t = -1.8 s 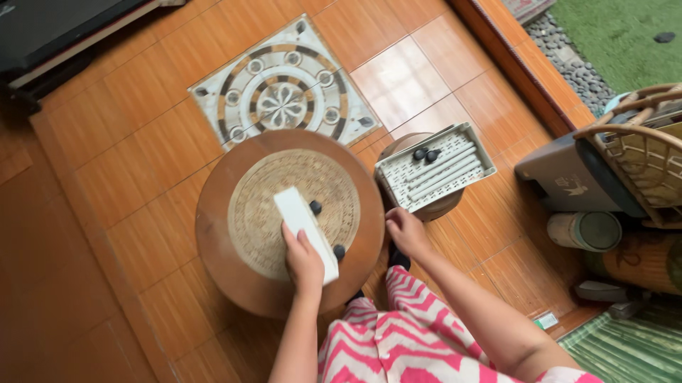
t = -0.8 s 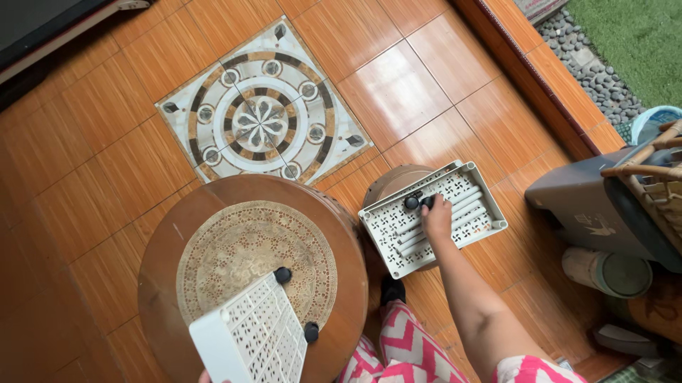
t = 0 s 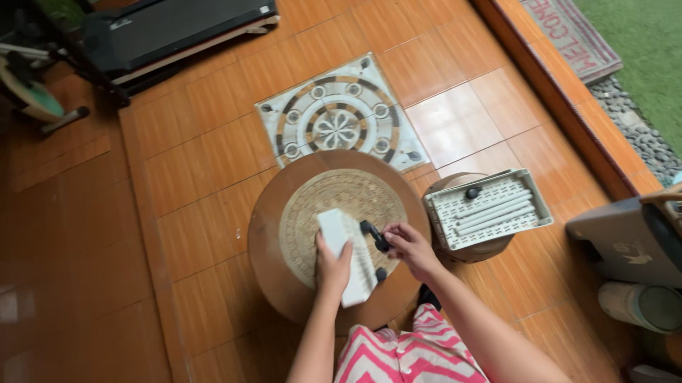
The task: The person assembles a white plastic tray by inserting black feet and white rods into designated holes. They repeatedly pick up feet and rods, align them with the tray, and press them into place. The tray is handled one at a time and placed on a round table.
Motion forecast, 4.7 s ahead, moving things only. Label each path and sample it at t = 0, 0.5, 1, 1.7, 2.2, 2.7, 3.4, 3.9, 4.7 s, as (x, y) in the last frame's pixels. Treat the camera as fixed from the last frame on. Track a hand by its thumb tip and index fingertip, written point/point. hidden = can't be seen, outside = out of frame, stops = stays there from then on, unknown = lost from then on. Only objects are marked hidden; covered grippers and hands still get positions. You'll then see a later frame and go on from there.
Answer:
white perforated plastic tray: (346, 255) (343, 263) (347, 290) (348, 296) (351, 296) (353, 293) (352, 278) (355, 250) (355, 217)
black caster foot: (382, 242) (356, 221) (360, 241) (366, 246) (362, 248) (364, 244) (357, 231) (361, 202) (349, 173)
left hand: (350, 242)/(319, 227) (346, 244)/(316, 216) (351, 273)/(315, 242) (359, 282)/(325, 248) (361, 279)/(327, 246) (364, 277)/(328, 242) (357, 260)/(324, 238) (346, 240)/(351, 238) (339, 212)/(337, 206)
right hand: (387, 234)/(385, 231) (358, 218)/(355, 211) (363, 238)/(356, 236) (371, 244)/(366, 245) (365, 255)/(362, 237) (366, 254)/(366, 238) (387, 266)/(386, 251) (419, 280)/(421, 274) (470, 206)/(474, 197)

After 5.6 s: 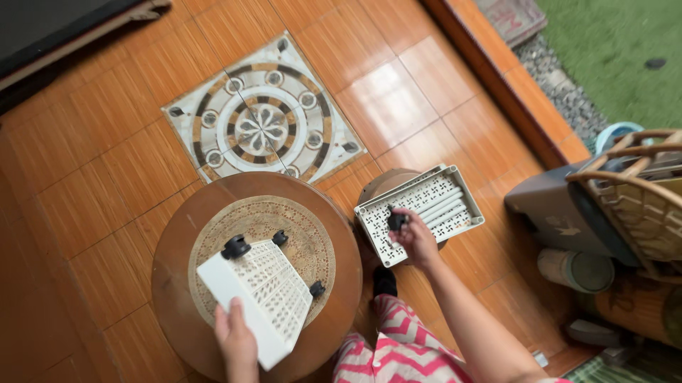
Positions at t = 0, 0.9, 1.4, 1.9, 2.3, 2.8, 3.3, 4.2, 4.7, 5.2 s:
white perforated plastic tray: (259, 298) (236, 325) (228, 328) (228, 325) (227, 325) (222, 347) (255, 320) (260, 274) stops
black caster foot: (235, 247) (224, 270) (221, 272) (223, 268) (217, 269) hidden hidden hidden hidden hidden
black caster foot: (396, 220) (291, 352) (269, 369) (273, 357) (271, 358) hidden hidden hidden hidden hidden
left hand: (236, 301)/(239, 293) (240, 324)/(243, 310) (238, 327)/(239, 316) (239, 323)/(235, 317) (241, 327)/(235, 308) (306, 340)/(295, 330) (219, 359)/(210, 352) (227, 329)/(212, 317) (280, 348)/(277, 336) (368, 311)/(370, 303)
right hand: (405, 226)/(397, 211) (293, 368)/(290, 341) (277, 376)/(261, 362) (270, 367)/(270, 348) (269, 378)/(266, 347) (280, 321)/(302, 319) (309, 278)/(324, 292) (324, 250)/(328, 241) (379, 314)/(378, 309) (425, 260)/(424, 260)

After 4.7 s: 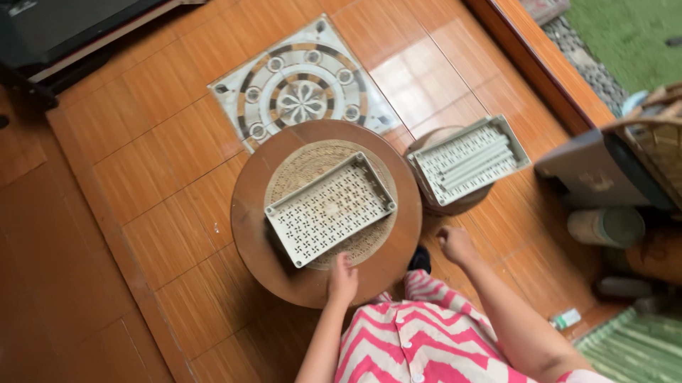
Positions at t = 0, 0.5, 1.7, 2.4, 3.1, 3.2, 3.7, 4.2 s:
white perforated plastic tray: (330, 210) (330, 210) (330, 210) (330, 210) (318, 213) (317, 211) (311, 211) (310, 212)
white plastic rod: hidden (480, 155) (473, 143) (337, 242) (381, 207) (379, 202) (377, 195) (358, 200)
left hand: (353, 268)/(349, 259) (434, 230)/(435, 224) (444, 201)/(440, 187) (334, 273)/(330, 267) (365, 234)/(365, 220) (364, 228)/(364, 216) (355, 225)/(359, 219) (353, 225)/(359, 221)
right hand: (441, 237)/(438, 234) (477, 193)/(475, 194) (460, 151)/(451, 141) (361, 233)/(354, 223) (404, 199)/(400, 190) (405, 196)/(400, 187) (410, 191)/(403, 179) (373, 202)/(369, 195)

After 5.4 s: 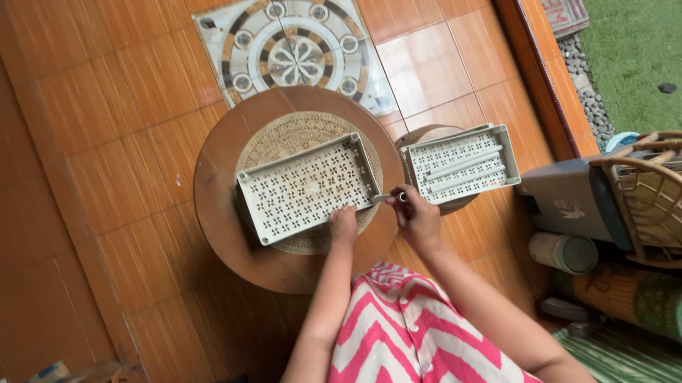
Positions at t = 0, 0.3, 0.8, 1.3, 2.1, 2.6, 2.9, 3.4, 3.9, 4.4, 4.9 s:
white perforated plastic tray: (308, 188) (311, 190) (310, 189) (311, 189) (312, 189) (314, 191) (313, 190) (331, 187) stops
white plastic rod: (389, 198) (394, 199) (392, 199) (391, 196) (394, 201) (396, 201) (396, 201) (400, 206) stops
white plastic rod: (467, 180) (467, 180) (467, 180) (467, 180) (467, 180) (467, 180) (467, 180) (467, 180) (467, 180) (477, 173) (490, 162)
left hand: (351, 212)/(356, 209) (351, 214)/(358, 208) (350, 212)/(358, 208) (352, 212)/(357, 207) (351, 215)/(358, 208) (354, 221)/(359, 210) (355, 220)/(357, 209) (387, 240)/(392, 233) (444, 227)/(446, 219) (447, 214)/(445, 198) (445, 231)/(444, 220)
right hand: (395, 202)/(398, 192) (405, 205)/(396, 198) (395, 204)/(399, 194) (404, 202)/(403, 195) (401, 201)/(399, 192) (405, 206)/(398, 201) (405, 204)/(403, 194) (451, 226)/(452, 221) (471, 200)/(467, 200) (450, 187)/(447, 183) (476, 192)/(476, 177)

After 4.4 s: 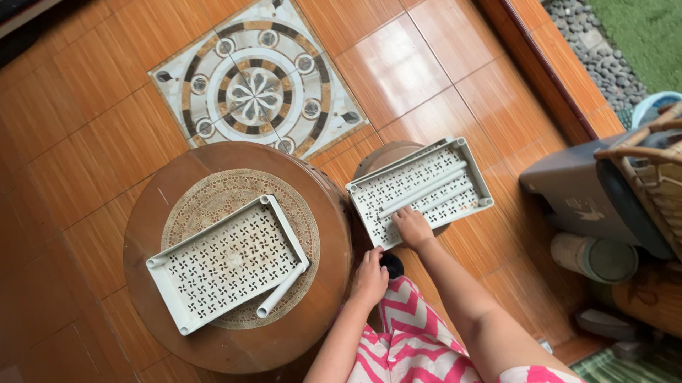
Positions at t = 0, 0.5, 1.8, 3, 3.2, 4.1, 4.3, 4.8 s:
white perforated plastic tray: (228, 264) (228, 264) (232, 271) (241, 271) (241, 266) stops
white plastic rod: (435, 204) (420, 205) (273, 226) (267, 208) (268, 205) (269, 201) (266, 202) (261, 205)
left hand: (384, 268)/(381, 249) (379, 290)/(379, 277) (260, 299)/(266, 285) (262, 299)/(267, 297) (262, 297)/(267, 296) (261, 294)/(267, 293) (260, 293)/(265, 289) (301, 310)/(304, 304)
right hand: (401, 227)/(398, 222) (402, 247)/(397, 231) (271, 257)/(262, 246) (245, 215)/(232, 212) (247, 208)/(236, 203) (241, 206)/(236, 205) (239, 209)/(232, 202) (382, 272)/(381, 270)

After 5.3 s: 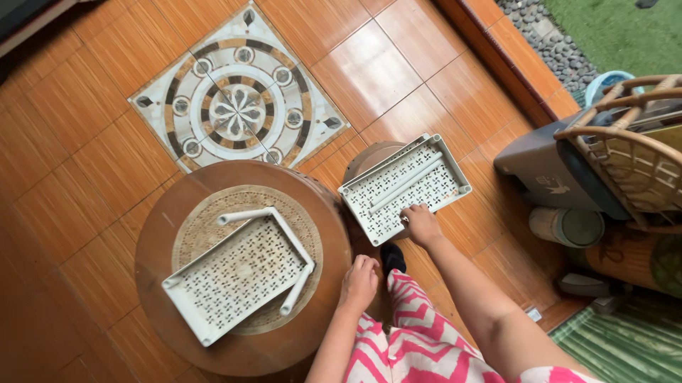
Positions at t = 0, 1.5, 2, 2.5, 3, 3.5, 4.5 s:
white perforated plastic tray: (238, 276) (238, 276) (238, 276) (238, 276) (240, 276) (250, 265) (254, 265)
white plastic rod: (407, 186) (372, 290) (265, 368) (193, 354) (159, 315) (173, 314) (124, 294)
left hand: (373, 271)/(375, 265) (356, 309)/(357, 299) (267, 362)/(269, 355) (242, 355)/(243, 349) (214, 337)/(203, 327) (220, 321)/(206, 303) (227, 323)/(210, 300)
right hand: (405, 222)/(403, 218) (362, 328)/(349, 322) outside outside (144, 348)/(126, 342) (152, 339)/(136, 335) (82, 312)/(75, 312)

